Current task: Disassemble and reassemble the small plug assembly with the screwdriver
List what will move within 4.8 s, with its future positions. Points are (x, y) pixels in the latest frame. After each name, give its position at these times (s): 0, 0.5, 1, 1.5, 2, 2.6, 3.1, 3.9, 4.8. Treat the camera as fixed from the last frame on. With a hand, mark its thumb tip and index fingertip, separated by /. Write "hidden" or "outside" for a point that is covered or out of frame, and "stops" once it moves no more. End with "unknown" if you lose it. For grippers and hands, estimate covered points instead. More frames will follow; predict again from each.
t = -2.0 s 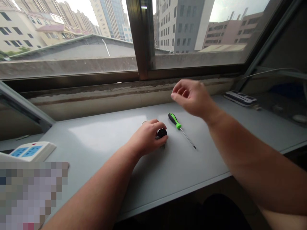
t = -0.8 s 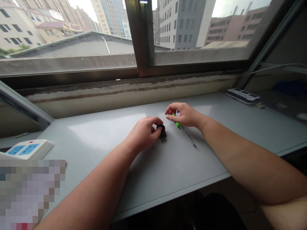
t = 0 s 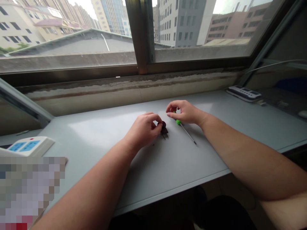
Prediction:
green and black screwdriver: (178, 122) (178, 122) (178, 122) (178, 122) (179, 122) (181, 97) (175, 102) stops
black plug housing half: (163, 128) (163, 129) (162, 121) (161, 118) (162, 127) (164, 129) stops
left hand: (160, 125)/(162, 127) (160, 127)/(162, 128) (160, 118)/(159, 119) (162, 125)/(160, 112) (163, 132)/(166, 126) (166, 134)/(166, 130) stops
right hand: (168, 115)/(168, 115) (169, 114)/(169, 114) (164, 120)/(160, 116) (164, 124)/(162, 114) (169, 118)/(172, 111) (180, 91)/(188, 63) (173, 98)/(180, 69) (170, 104)/(177, 74) (172, 90)/(176, 75)

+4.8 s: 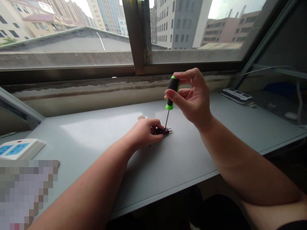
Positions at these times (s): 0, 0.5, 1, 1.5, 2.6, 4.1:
green and black screwdriver: (170, 105) (171, 108) (170, 107) (168, 107) (171, 112) (174, 118)
black plug housing half: (162, 132) (162, 132) (161, 131) (162, 132) (161, 131) (151, 120)
left hand: (162, 137)/(162, 132) (162, 137)/(162, 132) (162, 137)/(163, 132) (162, 137)/(162, 133) (161, 137)/(168, 131) (156, 124)/(157, 119)
right hand: (169, 93)/(172, 78) (173, 84)/(179, 77) (178, 75)/(173, 78) (173, 78)/(162, 69) (165, 114)/(164, 113) (166, 122)/(165, 120)

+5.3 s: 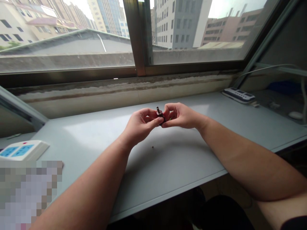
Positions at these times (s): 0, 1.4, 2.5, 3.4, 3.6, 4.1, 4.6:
black plug housing half: (161, 117) (156, 124) (147, 121) (147, 121) (150, 122) (150, 123) (152, 122)
black plug cover half: hidden (168, 118) (165, 118) (165, 113) (166, 117) (165, 111) (165, 115)
left hand: (166, 120)/(160, 118) (163, 128)/(161, 126) (148, 114)/(152, 115) (148, 110)/(154, 115) (151, 109)/(158, 116) (150, 117)/(158, 116) (157, 116)/(160, 114)
right hand: (162, 129)/(167, 119) (170, 124)/(164, 117) (169, 122)/(166, 116) (167, 110)/(166, 109) (166, 114)/(164, 113) (167, 112)/(169, 111) (166, 117)/(165, 111)

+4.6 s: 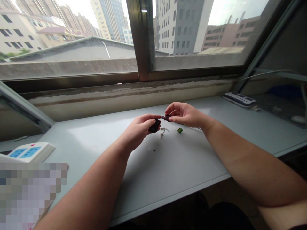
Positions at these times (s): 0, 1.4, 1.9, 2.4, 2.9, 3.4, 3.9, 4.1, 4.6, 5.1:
black plug housing half: (154, 126) (159, 124) (161, 126) (160, 124) (160, 116) (162, 119) (162, 119) (159, 120) stops
black plug cover half: (167, 118) (163, 124) (163, 124) (161, 123) (161, 115) (163, 119) (163, 119) (160, 119) stops
left hand: (159, 120)/(162, 118) (165, 119)/(161, 115) (163, 117)/(159, 119) (161, 116)/(156, 118) (158, 114)/(155, 113) (160, 118)/(156, 120) (161, 119)/(157, 120) (162, 124)/(158, 120) (165, 127)/(163, 123) (167, 127)/(164, 118)
right hand: (168, 121)/(167, 114) (162, 126)/(161, 118) (163, 121)/(163, 120) (159, 125)/(160, 121) (162, 123)/(157, 116) (165, 127)/(160, 120) (166, 127)/(161, 120) (167, 126)/(161, 114) (167, 128)/(161, 120) (164, 128)/(161, 120)

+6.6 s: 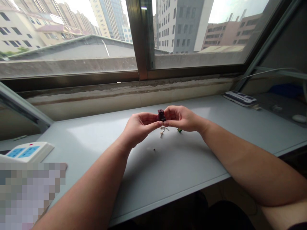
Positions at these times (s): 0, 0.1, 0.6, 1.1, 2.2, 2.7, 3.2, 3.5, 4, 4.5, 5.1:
black plug housing half: (160, 115) (158, 115) (156, 114) (157, 115) (149, 119) (148, 121) (153, 131) (155, 134) (152, 135) (152, 135) hidden
black plug cover half: (163, 116) (163, 116) (165, 115) (168, 115) (168, 119) (167, 114) (166, 120) (166, 119) (167, 120) (168, 104) (164, 119)
left hand: (166, 125)/(161, 119) (166, 125)/(161, 120) (162, 122)/(160, 117) (160, 122)/(160, 114) (163, 123)/(157, 122) (154, 125)/(156, 121) (155, 129)/(157, 130) (154, 131)/(153, 132) (151, 120)/(151, 122) (146, 114)/(147, 118) (167, 121)/(164, 121)
right hand: (163, 126)/(162, 120) (163, 127)/(163, 120) (167, 126)/(165, 117) (170, 126)/(165, 115) (171, 130)/(165, 119) (171, 120)/(165, 112) (171, 118)/(169, 113) (174, 116)/(171, 116) (170, 123)/(168, 121) (171, 103)/(172, 106) (166, 116)/(167, 118)

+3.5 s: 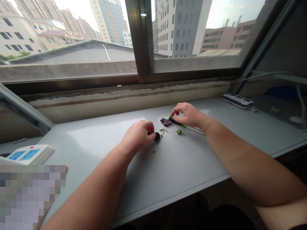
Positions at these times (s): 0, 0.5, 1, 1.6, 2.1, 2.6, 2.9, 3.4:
black plug cover half: (166, 122) (166, 123) (167, 107) (164, 122) (163, 123) (162, 121) (162, 122) (156, 124)
left hand: (154, 134)/(153, 135) (151, 123)/(151, 125) (146, 117)/(147, 120) (166, 124)/(163, 124) (167, 124)/(164, 125) (167, 124)/(163, 126) (167, 124)/(163, 127) (160, 127)/(159, 120)
right hand: (174, 119)/(171, 118) (169, 126)/(168, 124) (171, 106)/(171, 109) (166, 119)/(166, 121) (166, 121)/(165, 121) (164, 118)/(164, 119) (164, 118)/(164, 119) (176, 120)/(176, 115)

